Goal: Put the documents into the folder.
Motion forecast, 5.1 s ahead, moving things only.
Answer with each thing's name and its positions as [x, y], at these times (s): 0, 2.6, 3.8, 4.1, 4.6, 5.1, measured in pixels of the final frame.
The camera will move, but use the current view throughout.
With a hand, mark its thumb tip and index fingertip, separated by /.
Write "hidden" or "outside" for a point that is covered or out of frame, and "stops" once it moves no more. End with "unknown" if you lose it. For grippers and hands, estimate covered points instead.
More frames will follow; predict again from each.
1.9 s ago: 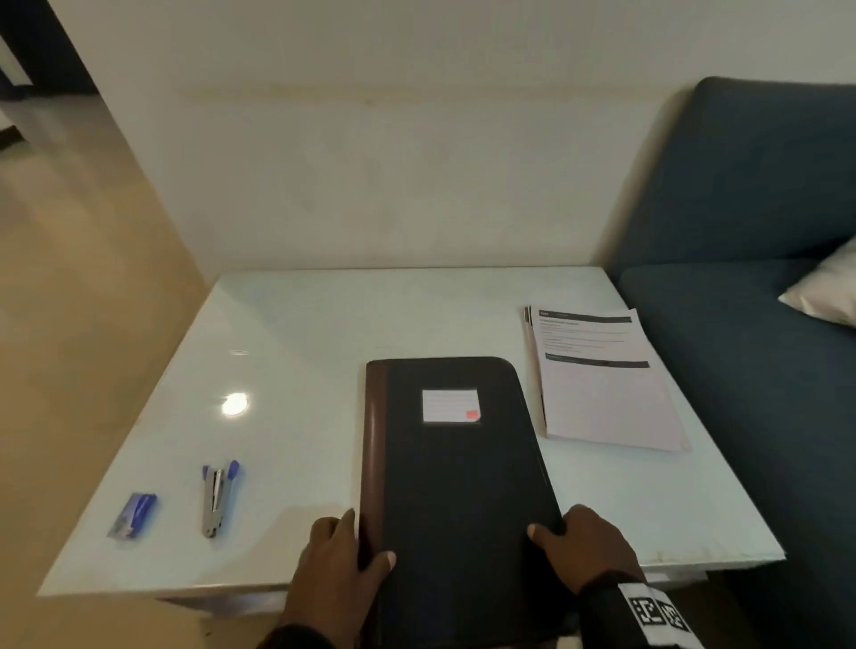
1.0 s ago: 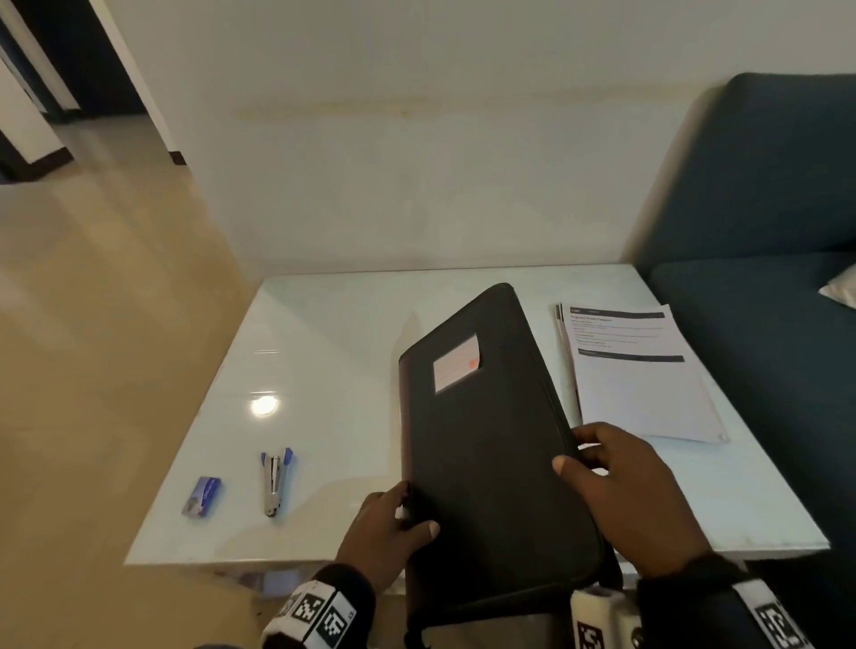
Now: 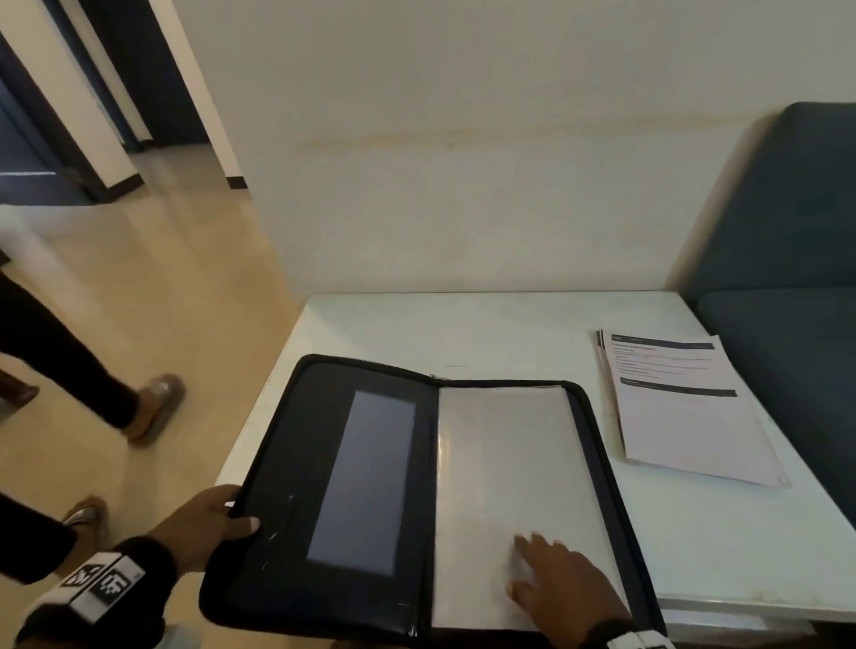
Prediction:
black zip folder with plastic sleeves: [431, 506] [415, 483] stops
white printed document with two dark bars: [685, 404] hidden [512, 397] [509, 406] [503, 423] [505, 426]

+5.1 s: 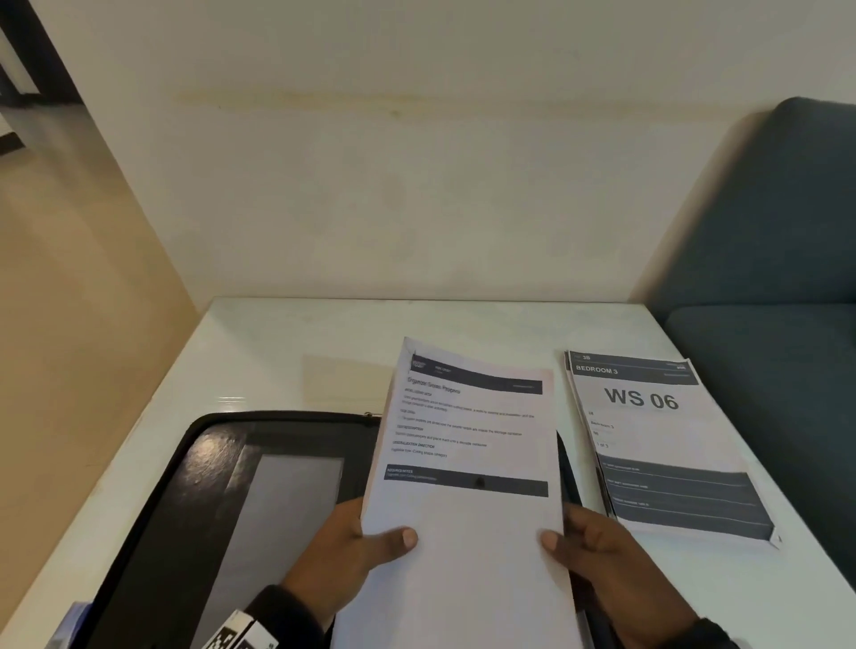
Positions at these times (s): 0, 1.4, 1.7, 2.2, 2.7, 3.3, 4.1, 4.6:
white printed document with two dark bars: [464, 502] [707, 416] [621, 368] [476, 332] [478, 338] [477, 350] [467, 370] [472, 401]
left hand: [418, 523]/[418, 498] [504, 469]/[502, 459] [530, 515]/[528, 455] [522, 487]/[525, 445] [508, 447]/[510, 427] [425, 432]/[432, 437] [400, 425]/[404, 430] [464, 438]/[470, 435]
right hand: [543, 542]/[524, 522] [742, 493]/[734, 493] [652, 435]/[649, 426] [525, 370]/[527, 367] [528, 370]/[532, 369] [533, 375]/[529, 363] [523, 382]/[516, 373] [524, 412]/[517, 401]

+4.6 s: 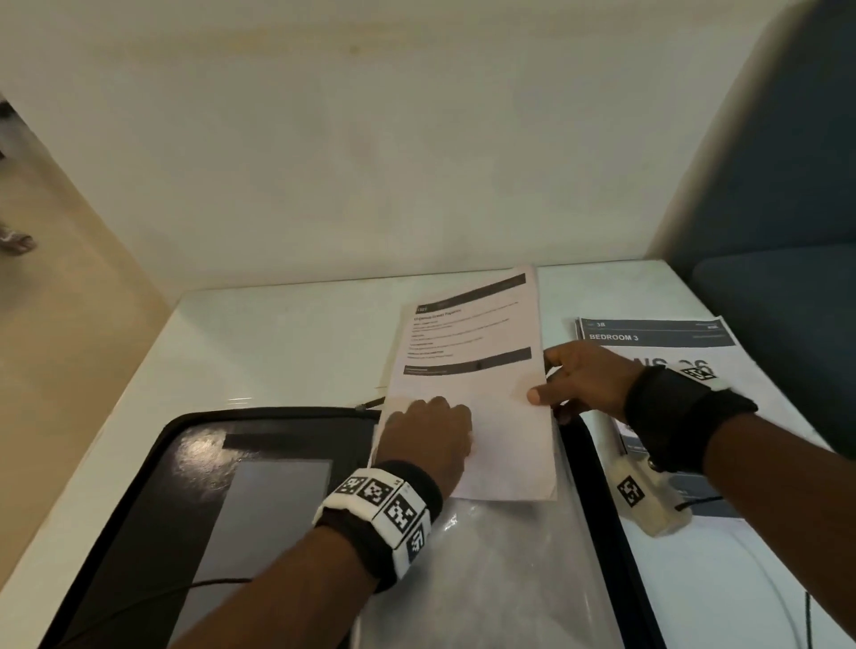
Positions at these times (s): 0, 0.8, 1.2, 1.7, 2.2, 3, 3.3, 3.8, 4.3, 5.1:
white printed document with two dark bars: [468, 385] [469, 427] [462, 440] [467, 451] [466, 484] [466, 523] [465, 556] [476, 557] [475, 567] [478, 568]
left hand: [461, 430]/[468, 425] [439, 413]/[456, 410] [502, 443]/[505, 441] [538, 428]/[538, 432] [514, 418]/[512, 421] [444, 410]/[446, 422] [455, 414]/[461, 431] [460, 423]/[462, 432] [425, 418]/[430, 431] [400, 422]/[405, 426]
right hand: [530, 394]/[521, 382] [530, 389]/[517, 377] [515, 370]/[509, 361] [528, 380]/[522, 373] [514, 360]/[523, 368] [515, 385]/[500, 385] [497, 414]/[494, 423] [515, 437]/[498, 422] [513, 440]/[518, 429] [511, 421]/[524, 414]

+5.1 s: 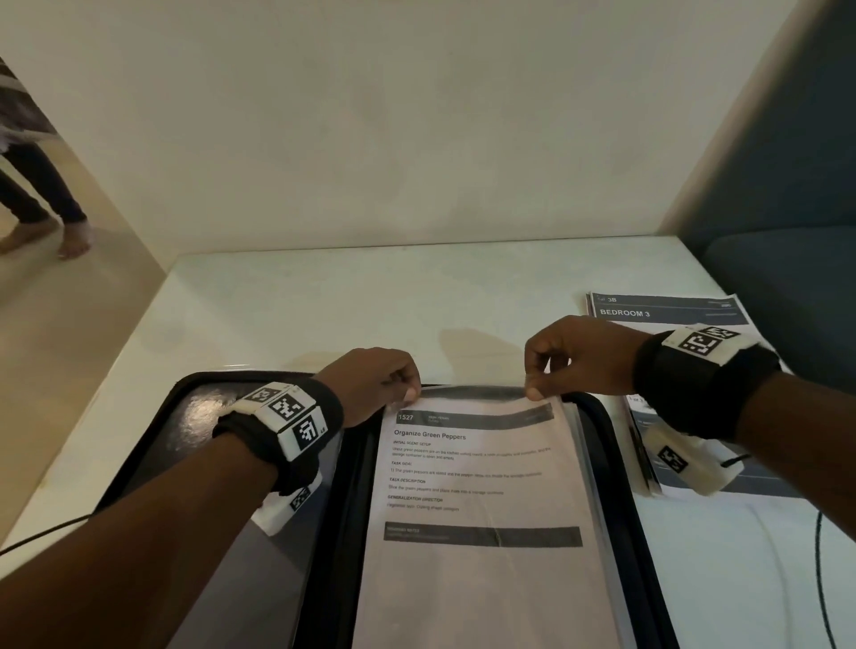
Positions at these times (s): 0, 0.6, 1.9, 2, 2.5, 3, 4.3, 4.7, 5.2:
black zip folder with plastic sleeves: [358, 522] [358, 522] [358, 522] [358, 522] [358, 522] [358, 522] [358, 522] [365, 613] [369, 596]
white printed document with two dark bars: [483, 535] [484, 561] [484, 599] [484, 598] [481, 589] [481, 589] [461, 610] [439, 608] [286, 582]
left hand: [408, 390]/[413, 394] [423, 410]/[432, 407] [434, 388]/[422, 398] [436, 389]/[422, 398] [427, 405]/[425, 407] [506, 447]/[503, 408] outside/[573, 604] outside/[502, 578] [194, 623]/[213, 551]
right hand: [524, 392]/[537, 385] [541, 404]/[559, 397] [553, 425]/[546, 414] [555, 416]/[550, 412] [550, 418]/[557, 408] [577, 387]/[575, 388] [586, 647]/outside outside/[515, 638] outside

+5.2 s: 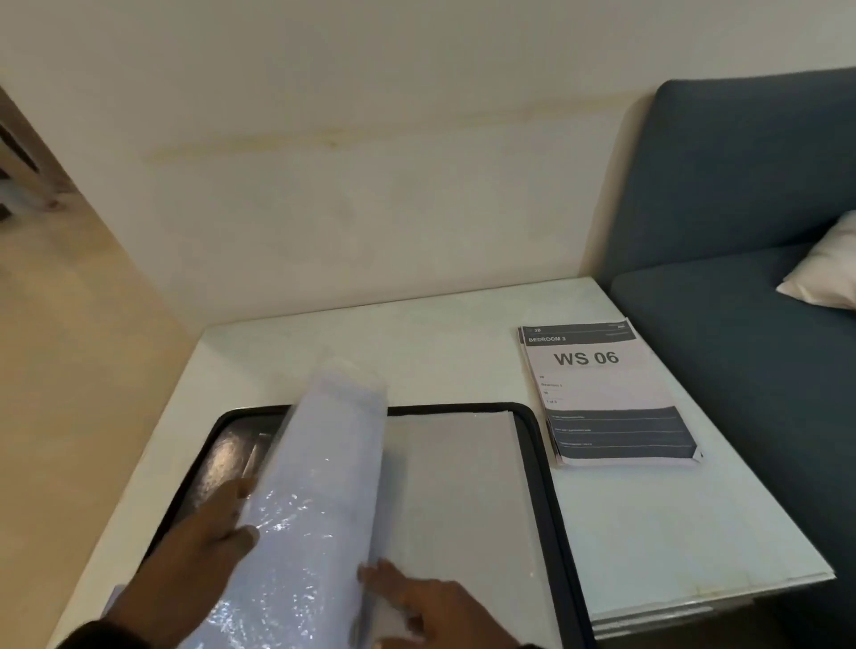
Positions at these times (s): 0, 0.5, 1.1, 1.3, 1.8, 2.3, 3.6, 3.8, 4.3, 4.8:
black zip folder with plastic sleeves: [358, 535] [363, 552] [363, 513] stops
white printed document with two dark bars: [305, 529] [260, 564] [279, 508] stops
left hand: [254, 542]/[264, 495] [198, 574]/[177, 550] [455, 552]/[435, 480] [460, 589]/[456, 509] [442, 456]/[450, 413] [435, 414]/[443, 420] [453, 427]/[460, 421] [454, 429]/[451, 426] [410, 425]/[394, 429] [469, 372]/[459, 356]
right hand: [360, 635]/[353, 572] outside [478, 533]/[484, 498] [471, 565]/[475, 527] [464, 542]/[448, 506] [482, 520]/[467, 483] [480, 428]/[462, 410] [476, 434]/[482, 424] [516, 388]/[510, 387] [647, 428]/[685, 396]

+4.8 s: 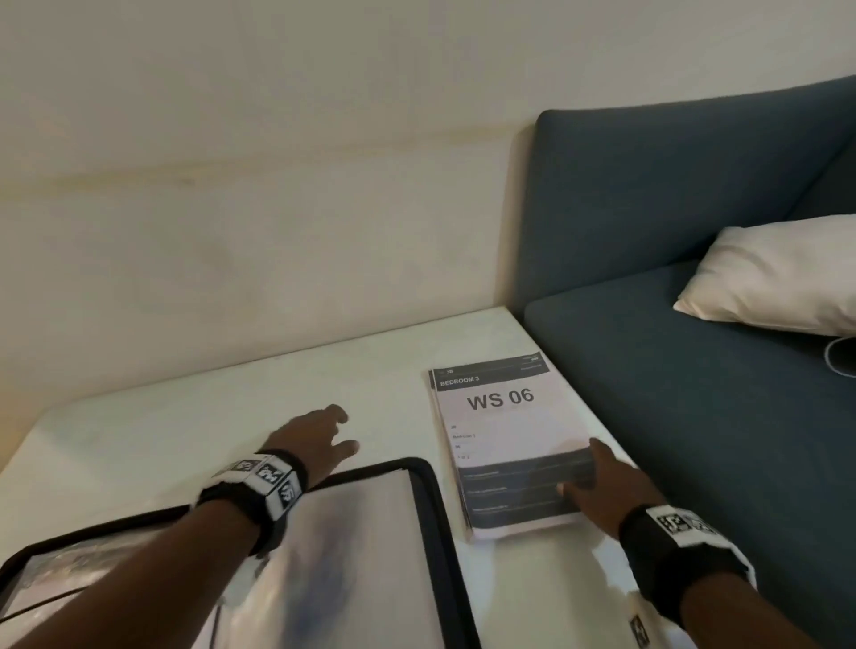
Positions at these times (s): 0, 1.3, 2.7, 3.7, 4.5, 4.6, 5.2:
WS 06 printed document: [519, 442] [519, 444] [302, 550] [311, 572] [456, 353] [449, 346] [333, 378]
left hand: [358, 440]/[348, 421] [478, 402]/[480, 400] outside/[237, 603] [231, 616]/[239, 613] [245, 530]/[249, 528] [253, 526]/[260, 529] [331, 564]/[339, 502]
right hand: [560, 482]/[595, 437] [547, 519]/[594, 447] [348, 589]/[355, 577] [329, 416]/[324, 421] [516, 318]/[529, 325] [514, 315]/[527, 324] [394, 323]/[407, 329]

